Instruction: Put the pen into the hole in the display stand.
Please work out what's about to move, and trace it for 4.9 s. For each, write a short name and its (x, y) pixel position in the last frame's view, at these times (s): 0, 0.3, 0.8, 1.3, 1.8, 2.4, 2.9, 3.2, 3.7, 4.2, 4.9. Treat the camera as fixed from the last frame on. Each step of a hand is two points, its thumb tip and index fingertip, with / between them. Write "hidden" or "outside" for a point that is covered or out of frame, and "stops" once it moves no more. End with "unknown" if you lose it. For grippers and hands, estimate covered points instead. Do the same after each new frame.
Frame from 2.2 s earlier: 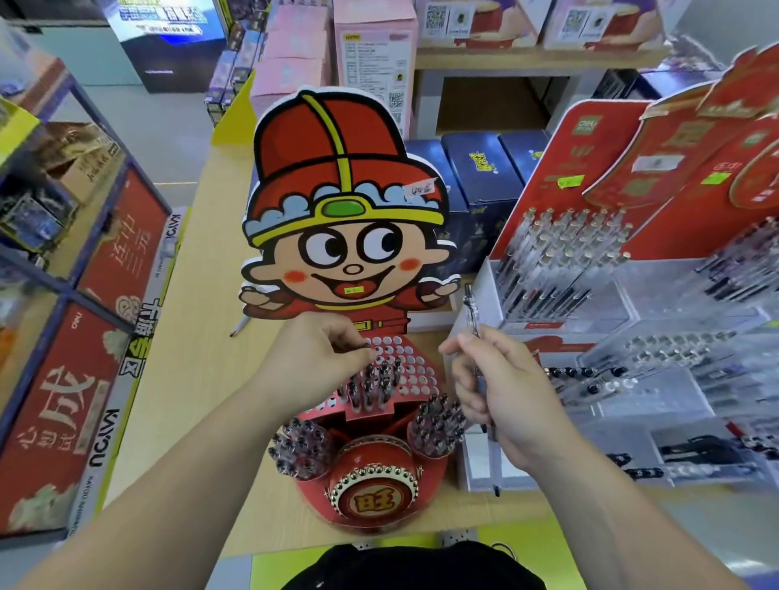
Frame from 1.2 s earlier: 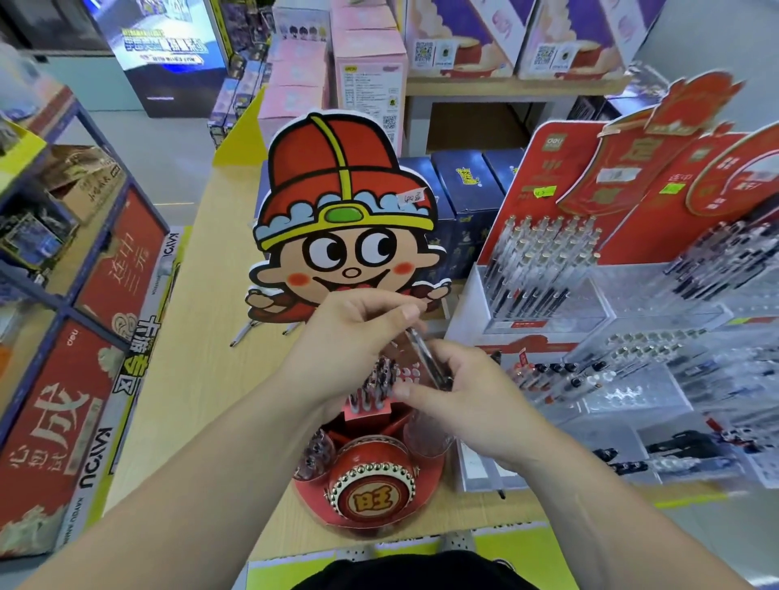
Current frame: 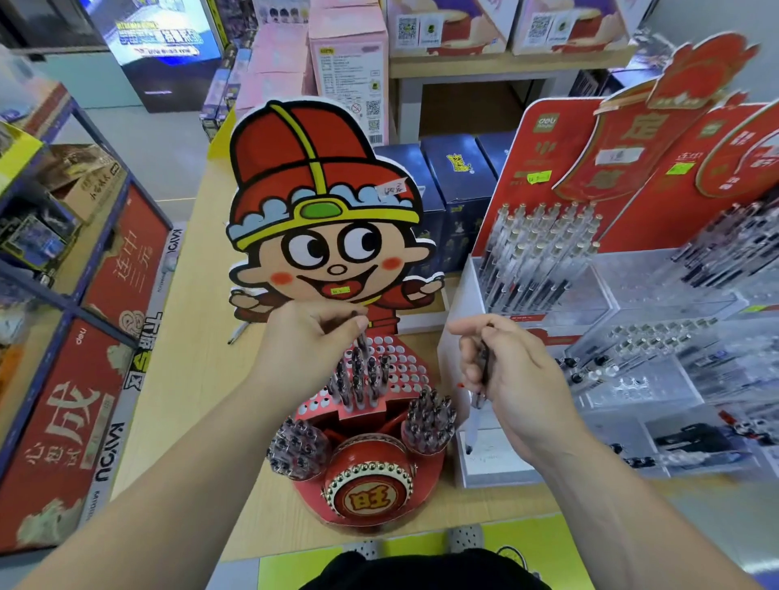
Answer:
clear black gel pen: (363, 347) (363, 349) (366, 357) (366, 366) hidden hidden hidden hidden hidden hidden hidden
clear black gel pen: (477, 392) (479, 394) (473, 390) (441, 353) (397, 349) (389, 355) (387, 353) (391, 354) (390, 358) (382, 369) hidden
left hand: (360, 314)/(366, 309) (362, 314)/(368, 314) (367, 331)/(372, 330) (365, 333)/(372, 348) (332, 352)/(346, 348) (331, 349)/(344, 350) (332, 352)/(341, 357) (332, 353)/(340, 353) (331, 352)/(341, 354) (327, 353)/(340, 352) (291, 353)/(306, 347)
right hand: (484, 333)/(450, 334) (485, 334)/(452, 334) (478, 328)/(445, 330) (456, 307)/(426, 300) (408, 312)/(398, 317) (398, 325)/(381, 326) (391, 331)/(375, 315) (399, 327)/(388, 322) (395, 334)/(385, 330) (385, 351)/(376, 345) (407, 333)/(391, 319)

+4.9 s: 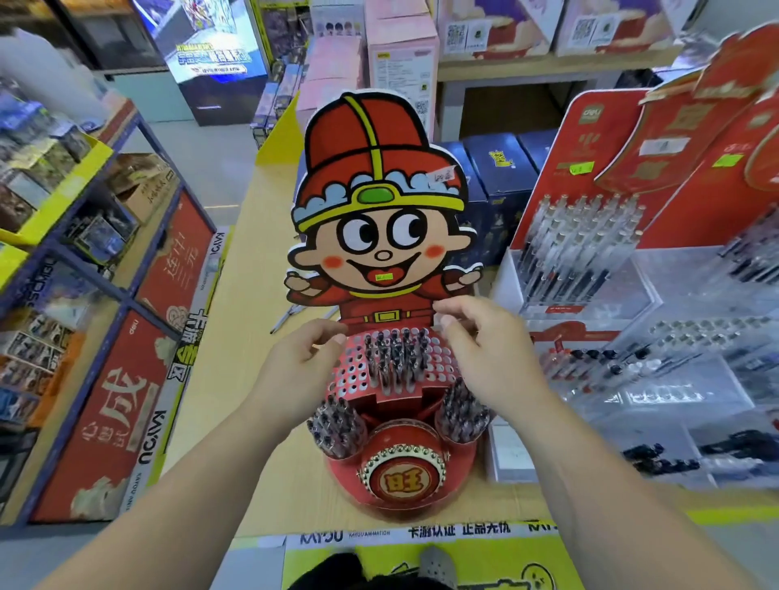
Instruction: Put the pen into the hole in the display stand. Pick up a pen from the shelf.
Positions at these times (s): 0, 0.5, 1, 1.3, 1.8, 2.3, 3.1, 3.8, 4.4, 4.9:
bunch of pens: hidden (338, 278) (338, 278) (338, 278) (338, 278) (338, 278) (333, 270) (320, 274) (315, 280) (320, 286)
clear pen with red label: hidden hidden hidden hidden (346, 196) (346, 196) (318, 225) (323, 227) (327, 229) (335, 235)
left hand: (336, 332)/(350, 329) (217, 319)/(217, 308) (190, 304)/(199, 290) (218, 272)/(229, 260) (249, 232)/(267, 216) (320, 213)/(338, 199) (305, 245)/(319, 240) (276, 263)/(328, 234) (284, 276)/(326, 252) (296, 270)/(321, 266)
right hand: (447, 317)/(431, 304) (252, 322)/(231, 319) (237, 330)/(244, 325) (257, 309)/(269, 306) (265, 270)/(287, 276) (340, 269)/(369, 275) (317, 264)/(344, 279) (309, 260)/(359, 281) (272, 266)/(335, 267) (318, 260)/(343, 269)

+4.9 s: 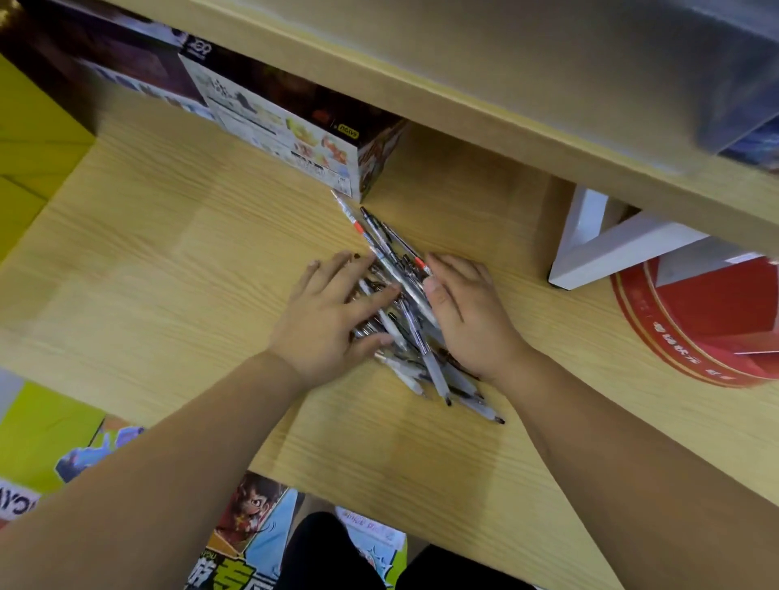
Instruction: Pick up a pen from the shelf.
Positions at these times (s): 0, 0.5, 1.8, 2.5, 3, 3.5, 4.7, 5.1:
bunch of pens: (404, 310) (401, 314) (400, 303) (413, 296) (451, 289) (487, 288) (547, 343) (604, 421)
clear pen with red label: hidden (435, 435) (435, 435) (435, 435) (435, 435) (440, 413) (407, 339) (407, 339)
clear pen with red label: (358, 228) (346, 236) (339, 240) (342, 228) (353, 237) stops
left hand: (391, 333)/(391, 286) (392, 377)/(367, 301) (402, 339)/(358, 273) (393, 307)/(359, 278) (396, 329)/(371, 306) (438, 420)/(418, 385) (494, 399)/(487, 385) (642, 392)/(604, 395)
right hand: (428, 276)/(428, 251) (396, 368)/(418, 263) (395, 316)/(408, 244) (394, 347)/(418, 251) (430, 309)/(436, 277) (462, 301)/(471, 282) (527, 355)/(543, 347) (597, 471)/(626, 465)

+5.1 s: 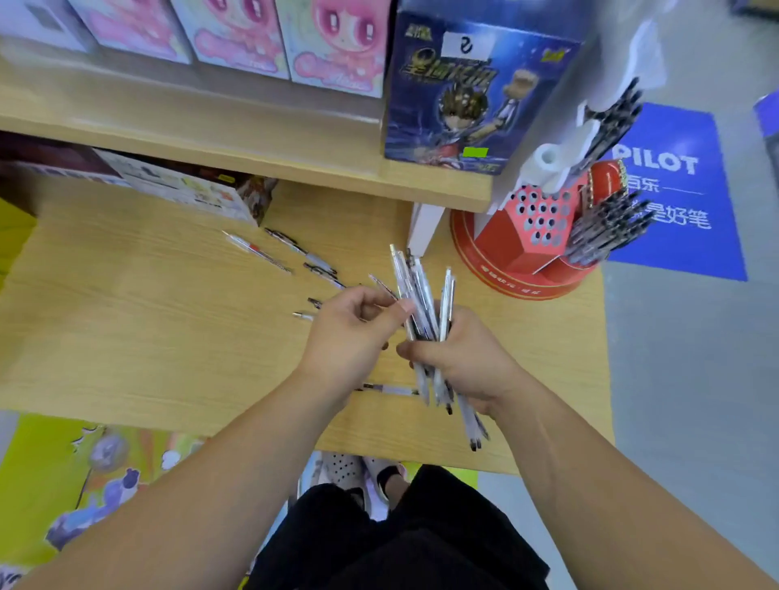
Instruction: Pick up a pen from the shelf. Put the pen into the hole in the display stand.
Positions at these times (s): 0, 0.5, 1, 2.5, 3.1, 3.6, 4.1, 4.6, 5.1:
bunch of pens: (428, 331) (525, 337) (760, 309) outside outside outside outside outside outside
left hand: (407, 297)/(395, 306) (552, 308)/(543, 301) outside outside outside outside outside outside outside
right hand: (402, 352)/(407, 341) (512, 369)/(503, 340) (748, 342)/(737, 304) outside outside outside outside outside outside

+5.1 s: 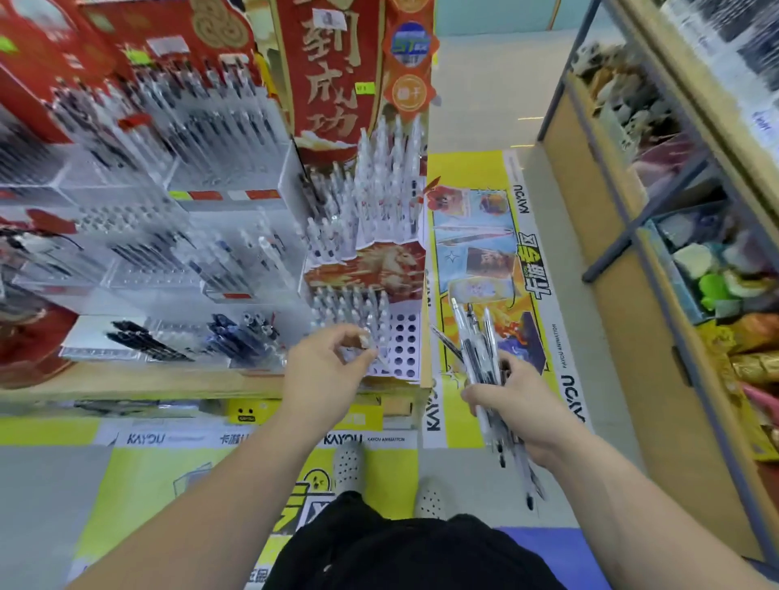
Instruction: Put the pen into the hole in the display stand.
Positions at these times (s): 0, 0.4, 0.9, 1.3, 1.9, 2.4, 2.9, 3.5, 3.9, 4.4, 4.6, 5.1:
bunch of pens: (487, 383) (483, 387) (480, 381) (450, 358) (285, 343) (82, 299) outside outside outside (23, 172) (42, 176) (27, 175)
clear pen with black refill: hidden hidden hidden (398, 308) (180, 305) outside outside outside outside outside outside outside
left hand: (374, 346)/(369, 342) (378, 360)/(373, 350) (387, 364)/(376, 343) (400, 314)/(401, 330) (145, 285)/(157, 296) outside outside outside outside outside outside outside
right hand: (460, 393)/(465, 370) (454, 396)/(461, 372) (451, 388)/(460, 363) (421, 377)/(419, 345) (243, 351)/(269, 325) (48, 290)/(66, 286) outside outside outside/(11, 166) outside/(73, 134) outside/(96, 141) outside/(54, 139)

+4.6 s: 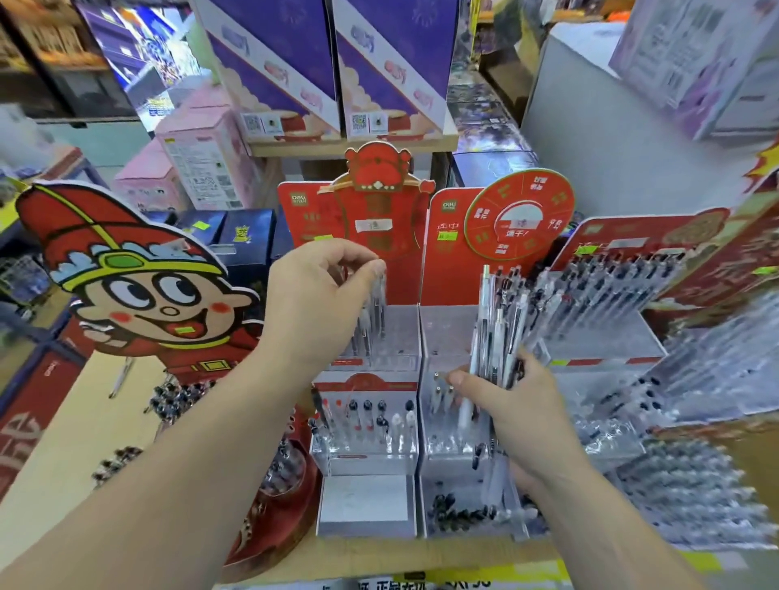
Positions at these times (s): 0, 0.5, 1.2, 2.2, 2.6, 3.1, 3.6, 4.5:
bunch of pens: (493, 365) (486, 367) (477, 371) (485, 384) (485, 384) (484, 387) (477, 385) (476, 384)
clear pen with black refill: (380, 299) (383, 309) (382, 302) (379, 304) (376, 303) (381, 309) (387, 319) (380, 315)
left hand: (376, 260)/(379, 265) (395, 285)/(388, 286) (400, 270)/(388, 272) (375, 278)/(378, 261) (376, 280)/(372, 260) (383, 306)/(379, 286) (395, 304)/(376, 292) (402, 301)/(368, 291)
right hand: (458, 354)/(508, 320) (441, 366)/(475, 320) (423, 382)/(446, 348) (443, 390)/(460, 357) (446, 390)/(469, 360) (444, 394)/(468, 364) (438, 395)/(456, 364) (429, 392)/(449, 354)

